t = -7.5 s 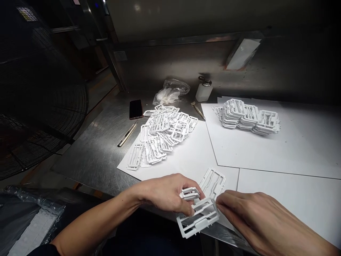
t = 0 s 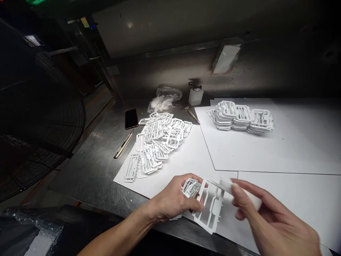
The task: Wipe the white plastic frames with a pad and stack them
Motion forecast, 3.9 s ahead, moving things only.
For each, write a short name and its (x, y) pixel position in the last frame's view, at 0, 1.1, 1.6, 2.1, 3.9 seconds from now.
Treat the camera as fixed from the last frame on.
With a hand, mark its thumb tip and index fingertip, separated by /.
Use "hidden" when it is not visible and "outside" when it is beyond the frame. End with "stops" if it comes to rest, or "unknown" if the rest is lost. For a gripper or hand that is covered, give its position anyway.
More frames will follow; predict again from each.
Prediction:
bunch of white plastic frames: (191, 191) (188, 214) (183, 205) (180, 201) (178, 204)
white plastic frame: (209, 206) (195, 233) (194, 228) (196, 217) hidden
left hand: (209, 209)/(207, 188) (187, 234)/(205, 220) (192, 236)/(197, 208) (199, 220)/(197, 191) (179, 184)/(196, 185)
right hand: (235, 189)/(232, 187) (214, 214)/(225, 230) unknown

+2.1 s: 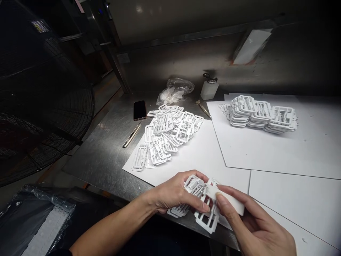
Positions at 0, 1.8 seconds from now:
left hand: (213, 214)/(210, 186) (191, 178)/(208, 180)

